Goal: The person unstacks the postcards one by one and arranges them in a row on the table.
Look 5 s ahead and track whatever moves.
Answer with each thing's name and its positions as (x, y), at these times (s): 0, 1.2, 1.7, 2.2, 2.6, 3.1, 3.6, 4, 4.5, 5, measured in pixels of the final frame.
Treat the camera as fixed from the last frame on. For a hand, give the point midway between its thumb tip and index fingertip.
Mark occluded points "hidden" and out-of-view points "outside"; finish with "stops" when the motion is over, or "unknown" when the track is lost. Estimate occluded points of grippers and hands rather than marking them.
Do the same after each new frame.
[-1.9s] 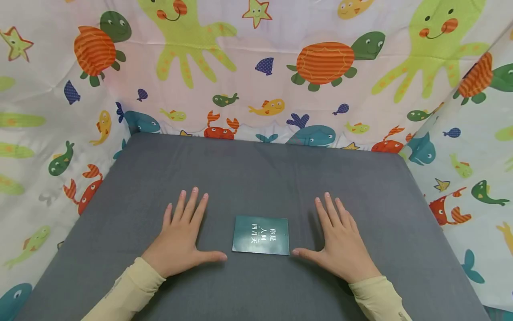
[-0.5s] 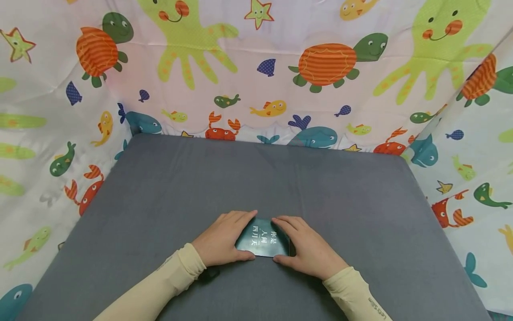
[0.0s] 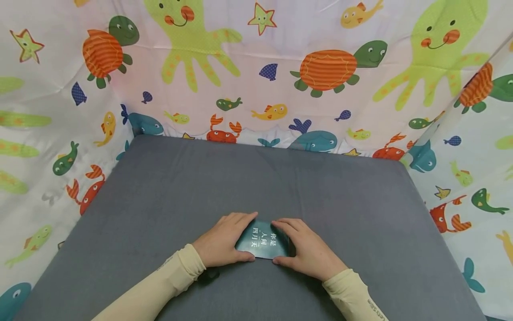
dark green postcard with large white characters: (262, 240) (199, 191) (176, 176) stops
white postcard with red characters: hidden (242, 241) (242, 241) (242, 241) (242, 241) (256, 238) (258, 238) (260, 237) (247, 213) (229, 184)
left hand: (259, 233) (201, 187) (181, 173) (177, 173) (190, 170) (252, 228) (252, 234) (253, 232) (241, 211) (225, 181)
right hand: (274, 240) (214, 191) (194, 177) (191, 177) (210, 180) (266, 230) (269, 240) (269, 239) (257, 216) (241, 185)

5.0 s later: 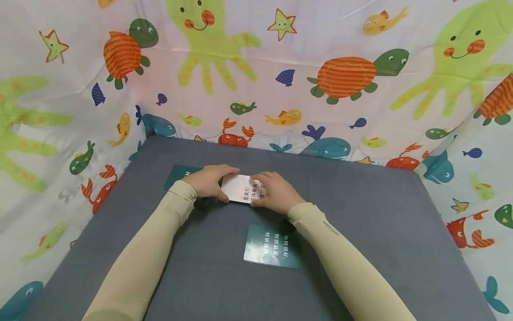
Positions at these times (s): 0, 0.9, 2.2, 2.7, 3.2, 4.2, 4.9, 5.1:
green postcard with three lines of white text: (273, 246) (273, 246) (273, 246) (275, 247) (279, 244) (291, 191) (296, 192) (310, 191)
right hand: (253, 190) (245, 185) (284, 234) (285, 247) (288, 243) (294, 190) (294, 190) (296, 195)

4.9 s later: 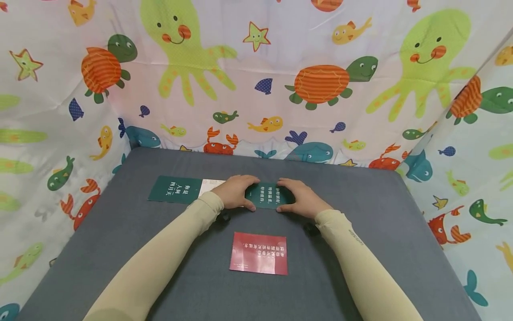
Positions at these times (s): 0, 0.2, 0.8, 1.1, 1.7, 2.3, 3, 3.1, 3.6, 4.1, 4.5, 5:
red postcard with white text: (259, 253) (259, 253) (259, 252) (260, 253) (279, 235) (317, 198) stops
left hand: (261, 194) (261, 201) (252, 250) (253, 249) (273, 231) (307, 196) (307, 197) (308, 197) (302, 196) (255, 241) (251, 245) (249, 245)
right hand: (279, 194) (280, 200) (277, 253) (275, 253) (294, 235) (325, 197) (326, 198) (326, 198) (313, 200) (269, 248) stops

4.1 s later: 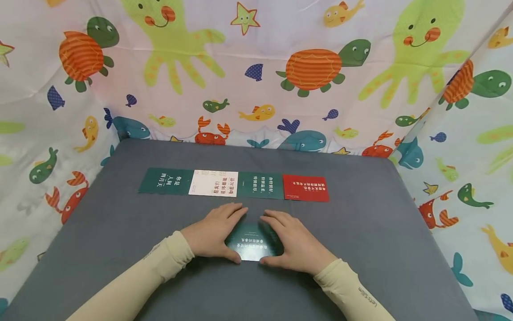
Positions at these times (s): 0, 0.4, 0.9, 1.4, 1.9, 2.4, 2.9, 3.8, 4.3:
green postcard with two lines of white text: (252, 242) (250, 241) (250, 240) (251, 241) (250, 240) (251, 239) (253, 239) (253, 237) (294, 211)
left hand: (248, 231) (243, 235) (241, 236) (244, 236) (241, 236) (242, 237) (245, 238) (246, 233) (287, 208)
right hand: (262, 238) (261, 240) (261, 239) (264, 241) (262, 241) (263, 240) (263, 239) (264, 238) (302, 211)

